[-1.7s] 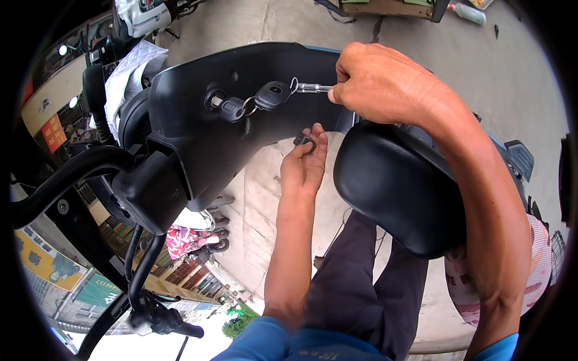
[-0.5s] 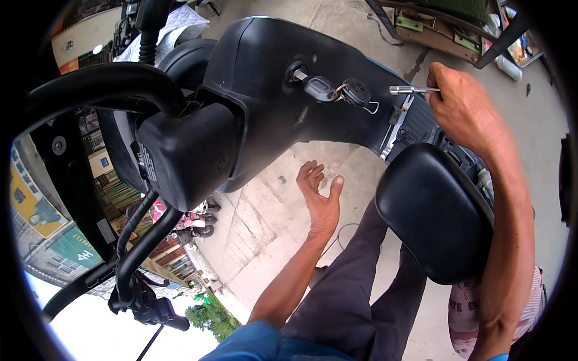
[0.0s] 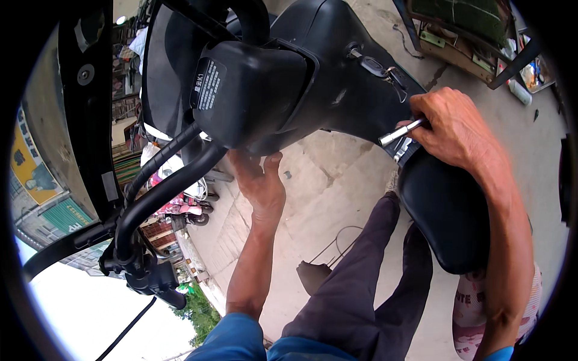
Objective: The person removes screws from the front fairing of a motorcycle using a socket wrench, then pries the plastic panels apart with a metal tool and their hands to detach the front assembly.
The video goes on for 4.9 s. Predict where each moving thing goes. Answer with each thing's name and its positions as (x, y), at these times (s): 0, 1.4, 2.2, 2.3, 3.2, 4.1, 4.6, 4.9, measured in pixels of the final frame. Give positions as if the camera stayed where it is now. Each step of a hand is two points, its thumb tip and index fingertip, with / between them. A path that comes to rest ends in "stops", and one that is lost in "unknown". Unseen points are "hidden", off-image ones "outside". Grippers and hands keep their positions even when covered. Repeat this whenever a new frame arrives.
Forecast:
metal socket wrench: (405, 131) (371, 158) (368, 153) (369, 151) hidden hidden hidden hidden
left hand: (273, 150)/(229, 130) (332, 292)/(333, 288) (278, 138)/(238, 115) (277, 137)/(240, 114) (292, 124)/(265, 113) (301, 142)/(254, 145) (327, 143)/(290, 133) (326, 142)/(289, 131)
right hand: (414, 126)/(430, 123) (373, 146)/(386, 138) (370, 152)/(377, 141) (372, 150)/(377, 139) unknown

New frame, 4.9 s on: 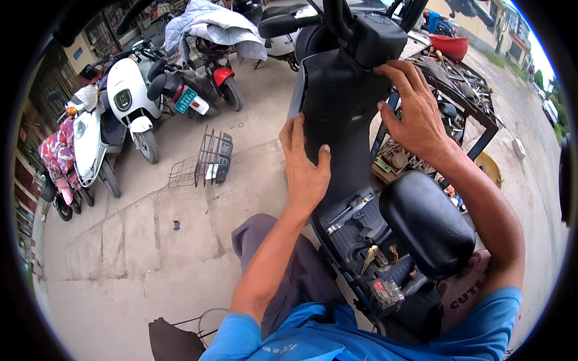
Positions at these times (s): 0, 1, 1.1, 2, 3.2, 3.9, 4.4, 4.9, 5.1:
forked metal pry bar: (350, 212) (356, 194) (358, 182) (444, 47) (425, 32) (415, 26) (409, 31) (415, 40) (412, 34)
left hand: (321, 147)/(302, 115) (324, 222)/(322, 216) (319, 219)/(317, 212) (324, 157)/(318, 142) (299, 176)/(300, 169) (299, 168)/(291, 154) (297, 157)/(280, 141) (306, 153)/(289, 135) (303, 155)/(288, 138)
right hand: (391, 101)/(384, 67) (408, 94)/(398, 79) (419, 102)/(409, 88) (442, 35)/(445, 43) outside/(431, 12) outside/(422, 9) (413, 3)/(420, 19) (426, 4)/(421, 17) outside/(410, 19)

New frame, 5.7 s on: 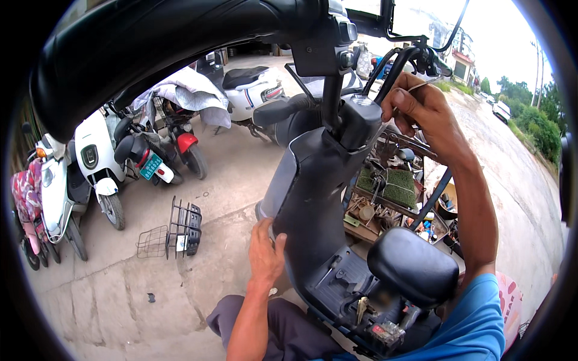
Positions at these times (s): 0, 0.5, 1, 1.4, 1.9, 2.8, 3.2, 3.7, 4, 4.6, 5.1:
forked metal pry bar: (397, 104) (403, 116) (388, 103) (391, 106) (405, 114) (402, 103) (405, 110) (406, 117) (406, 115) (406, 112) (408, 108)
left hand: (284, 235)/(269, 219) (287, 240)/(270, 223) (280, 241)/(264, 223) (282, 246)/(265, 230) (284, 251)/(265, 233) (279, 209)/(267, 186) (278, 207)/(269, 188) (274, 216)/(267, 191) (274, 206)/(261, 182) (312, 117)/(300, 103) (313, 118)/(302, 103)
right hand: (394, 87)/(395, 104) (405, 94)/(404, 106) (382, 70)/(381, 104) (387, 85)/(384, 110) (416, 82)/(407, 101) (410, 71)/(400, 88) (416, 74)/(407, 91) (425, 82)/(414, 90) (426, 81)/(416, 92) (420, 78)/(409, 93) (418, 74)/(408, 92)

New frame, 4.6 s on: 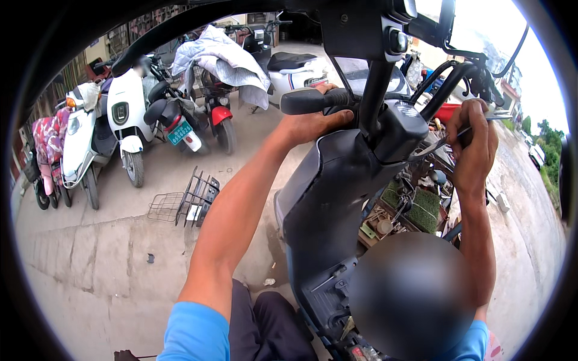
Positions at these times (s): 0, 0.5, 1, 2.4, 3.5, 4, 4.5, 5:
forked metal pry bar: (454, 136) (457, 132) (455, 128) (373, 183) (383, 186) (380, 196) stops
left hand: (352, 117)/(342, 100) (353, 118)/(345, 100) (348, 118)/(336, 111) (338, 116)/(336, 117) (290, 187)/(297, 186) (297, 190)/(304, 193) (311, 183)/(323, 180) (312, 178)/(323, 176)
right hand: (477, 102)/(462, 115) (475, 96)/(460, 113) (481, 99)/(470, 109) (357, 182)/(351, 170) (361, 177)/(371, 144) (362, 186)/(390, 149) (358, 191)/(404, 156) (366, 186)/(401, 149)

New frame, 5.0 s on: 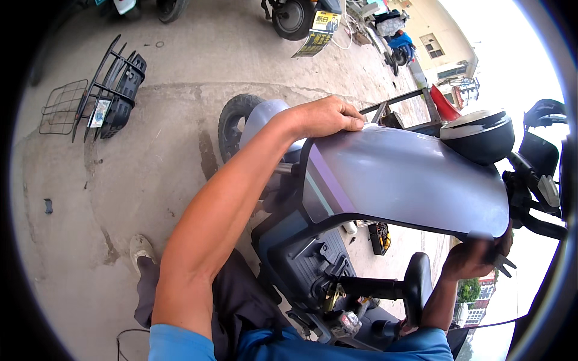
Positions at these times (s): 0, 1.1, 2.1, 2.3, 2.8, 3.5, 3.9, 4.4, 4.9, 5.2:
forked metal pry bar: (488, 255) (483, 237) (488, 233) (470, 286) (351, 284) (320, 280) (306, 254) (305, 238) (316, 273) (322, 274)
left hand: (361, 126)/(361, 123) (328, 191)/(298, 157) (307, 207)/(291, 177) (307, 206)/(289, 176) (308, 206)/(288, 178) (306, 214)/(298, 199) (307, 215)/(299, 207) (290, 200)/(274, 177) (314, 217)/(299, 181) (305, 211)/(293, 179)
right hand: (486, 239)/(509, 222) (467, 215)/(503, 204) (477, 233)/(505, 218) (468, 284)/(482, 265) (348, 265)/(333, 273) (350, 224)/(324, 240) (357, 207)/(337, 224) (357, 200)/(333, 207) (322, 242)/(299, 262) (327, 243)/(303, 256)

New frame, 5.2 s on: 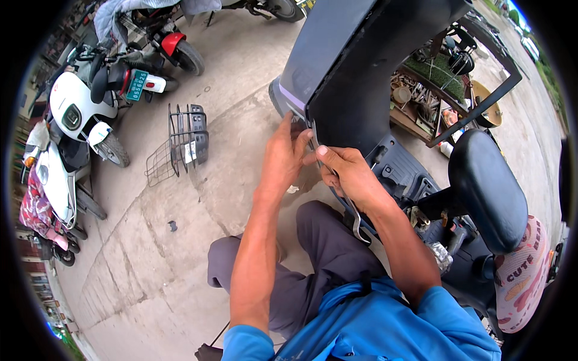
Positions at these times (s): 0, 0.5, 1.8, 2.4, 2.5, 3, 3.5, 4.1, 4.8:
forked metal pry bar: (336, 180) (310, 174) (352, 181) hidden hidden hidden hidden hidden hidden
left hand: (309, 132)/(294, 114) (301, 132)/(289, 114) (303, 131)/(289, 115) (312, 115)/(284, 81) (324, 108)/(296, 69) (432, 33)/outside (433, 28)/outside (431, 27)/outside (423, 24)/outside
right hand: (319, 146)/(309, 166) (301, 138)/(294, 155) (336, 131)/(331, 154) unknown

